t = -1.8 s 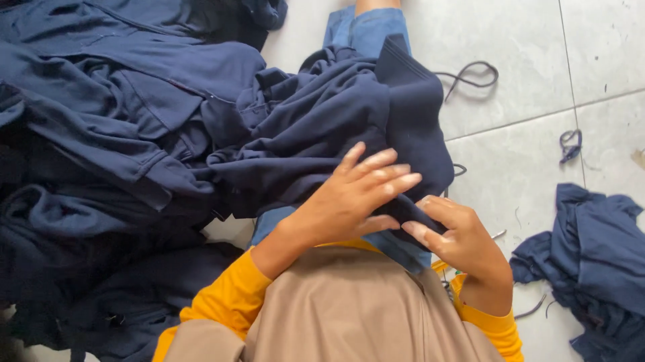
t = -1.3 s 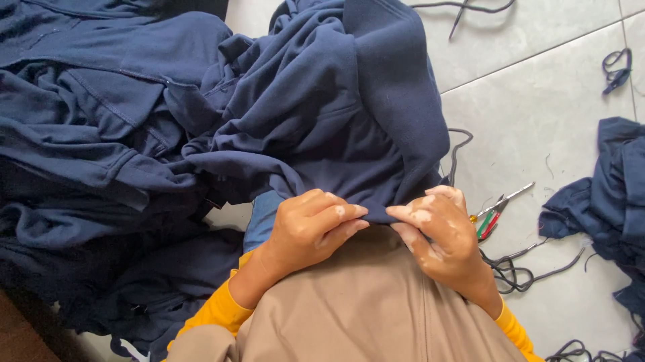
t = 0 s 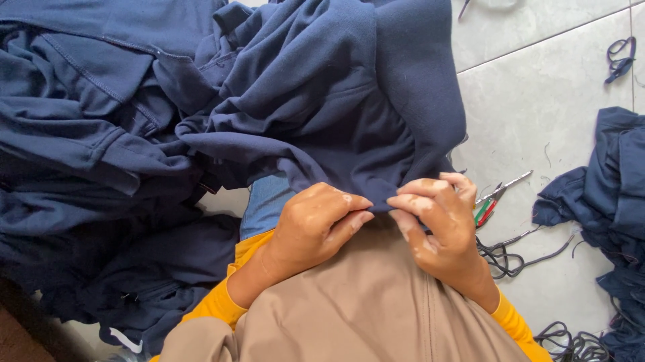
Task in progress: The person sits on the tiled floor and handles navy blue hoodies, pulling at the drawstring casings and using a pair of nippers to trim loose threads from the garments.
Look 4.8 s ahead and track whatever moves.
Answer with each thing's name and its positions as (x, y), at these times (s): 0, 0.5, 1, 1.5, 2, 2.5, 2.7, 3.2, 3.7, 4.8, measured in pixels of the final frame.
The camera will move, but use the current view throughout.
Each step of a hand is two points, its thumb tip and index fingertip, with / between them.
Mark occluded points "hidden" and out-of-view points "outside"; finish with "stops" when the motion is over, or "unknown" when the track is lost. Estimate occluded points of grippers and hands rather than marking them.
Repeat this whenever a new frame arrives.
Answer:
left hand: (367, 211)/(368, 203) (368, 211)/(370, 206) (362, 214)/(363, 207) (357, 214)/(366, 198) (355, 214)/(357, 208) (351, 217)/(350, 212) (350, 219)/(347, 216) (349, 210)/(348, 204) (360, 217)/(356, 214) (389, 234)/(366, 236)
right hand: (392, 207)/(389, 200) (378, 209)/(380, 206) (387, 207)/(389, 206) (374, 206)/(381, 203) (370, 214)/(373, 211) (392, 213)/(398, 214) (415, 214)/(414, 217) (392, 209)/(401, 202) (398, 213)/(412, 212) (440, 196)/(442, 191)

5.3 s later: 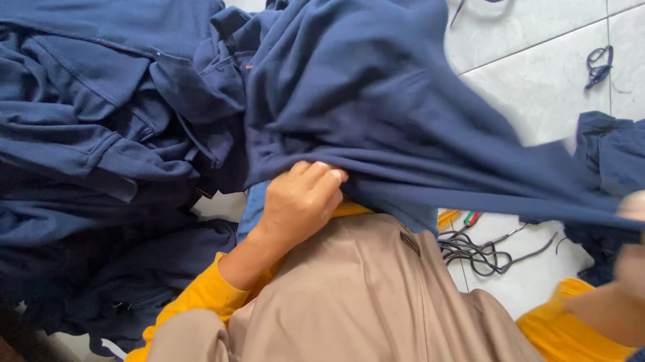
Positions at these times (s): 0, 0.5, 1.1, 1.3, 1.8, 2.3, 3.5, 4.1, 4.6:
navy blue hoodie: (373, 111) (391, 110) (373, 114) (370, 114) (374, 122) (362, 128) (352, 114) stops
left hand: (328, 180)/(340, 178) (312, 155)/(314, 150) (347, 156)/(349, 144) (447, 211)/(473, 177) (333, 189)/(352, 186) (261, 138)/(265, 144) (380, 176)/(385, 173) (373, 188)/(375, 182) (371, 200)/(371, 191)
right hand: (639, 211)/(622, 223) (630, 185)/(623, 185) (487, 192)/(482, 181) (492, 212)/(474, 206) (512, 202)/(501, 204) (460, 168)/(452, 165) (386, 186)/(390, 170) (390, 187)/(382, 180) (389, 193)/(385, 186)

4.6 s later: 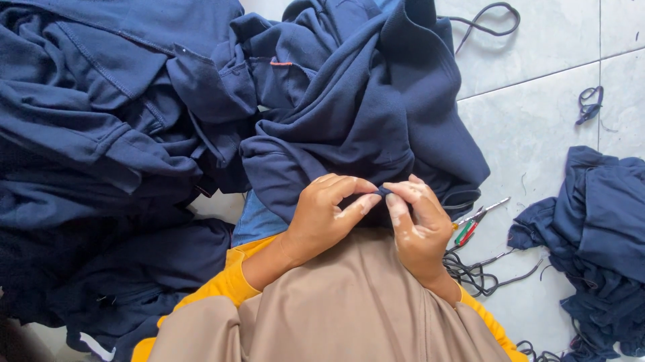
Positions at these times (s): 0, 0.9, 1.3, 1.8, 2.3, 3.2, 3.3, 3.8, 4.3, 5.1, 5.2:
navy blue hoodie: (358, 116) (358, 118) (358, 119) (361, 116) (361, 117) (362, 118) (364, 118) (367, 113) (403, 116) (414, 121) (412, 117)
left hand: (374, 198)/(375, 189) (369, 201)/(355, 206) (351, 182)/(339, 199) (376, 210)/(375, 208) (378, 205)/(379, 199) (373, 190)/(380, 185) (378, 195)/(384, 186) (370, 197)/(370, 188) (414, 171)/(416, 158) (377, 160)/(382, 156) (379, 152)/(379, 148)
right hand: (392, 193)/(388, 186) (389, 206)/(385, 192) (415, 222)/(415, 222) (397, 208)/(396, 205) (390, 197)/(391, 195) (376, 197)/(383, 186) (386, 192)/(390, 185) (386, 192)/(386, 186) (424, 168)/(424, 158) (408, 166)/(412, 147) (408, 166)/(408, 150)

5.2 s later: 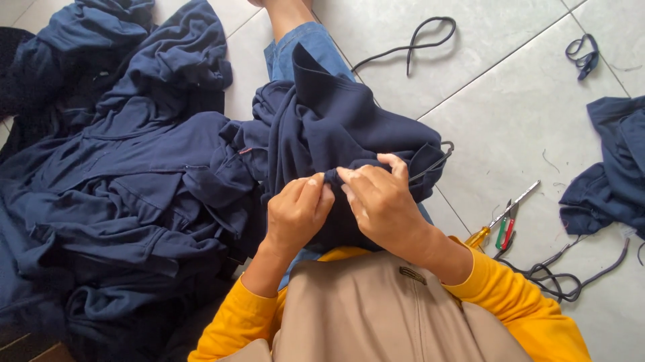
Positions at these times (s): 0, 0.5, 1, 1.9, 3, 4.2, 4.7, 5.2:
left hand: (323, 181)/(322, 178) (262, 136)/(265, 138) (253, 114)/(257, 125) (325, 175)/(322, 171) (325, 194)/(325, 170) (338, 171)/(335, 161) (344, 172)/(345, 163) (307, 138)/(302, 141)
right hand: (344, 184)/(339, 172) (354, 203)/(363, 200) (418, 219)/(420, 216) (334, 173)/(330, 169) (336, 175)/(336, 170) (361, 162)/(361, 161) (352, 168)/(350, 164) (392, 208)/(389, 201)

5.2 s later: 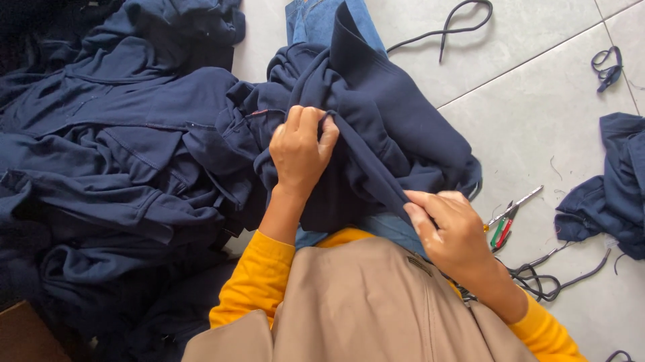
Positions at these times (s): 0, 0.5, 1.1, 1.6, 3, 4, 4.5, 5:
navy blue hoodie: (365, 131) (375, 138) (344, 127) (349, 129) (351, 133) (343, 144) (322, 139) (321, 155)
left hand: (325, 118)/(320, 121) (330, 112)/(326, 115) (332, 163)/(330, 156) (333, 161)/(342, 158) (337, 165)/(334, 159) (275, 98)/(270, 107) (208, 27)/(193, 32) (210, 87)/(205, 109)
right hand: (408, 204)/(406, 196) (469, 237)/(476, 230) (363, 149)/(359, 149) (343, 161)/(346, 158) (358, 157)/(357, 158) (387, 227)/(410, 236) (410, 241)/(440, 272) (480, 212)/(478, 173)

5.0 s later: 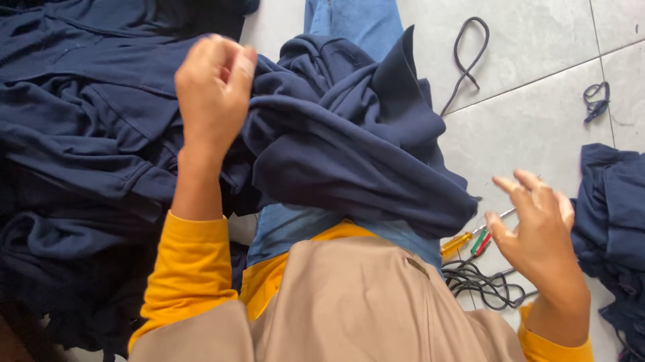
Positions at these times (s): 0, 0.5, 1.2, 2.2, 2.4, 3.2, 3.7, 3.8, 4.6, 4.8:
navy blue hoodie: (353, 141) (346, 130) (351, 128) (415, 142) (433, 177) (385, 180) (347, 161) (356, 157) (372, 159) (375, 157)
left hand: (248, 49)/(239, 73) (342, 128)/(341, 116) (380, 183)/(376, 176) (374, 117)/(375, 82) (373, 181)/(361, 161) (286, 184)/(292, 180) (458, 197)/(471, 162) (457, 200)/(448, 193) (395, 214)/(401, 195) (389, 207)/(394, 195)
right hand: (492, 218)/(496, 181) (361, 133)/(364, 129) (395, 179)/(381, 164) unknown

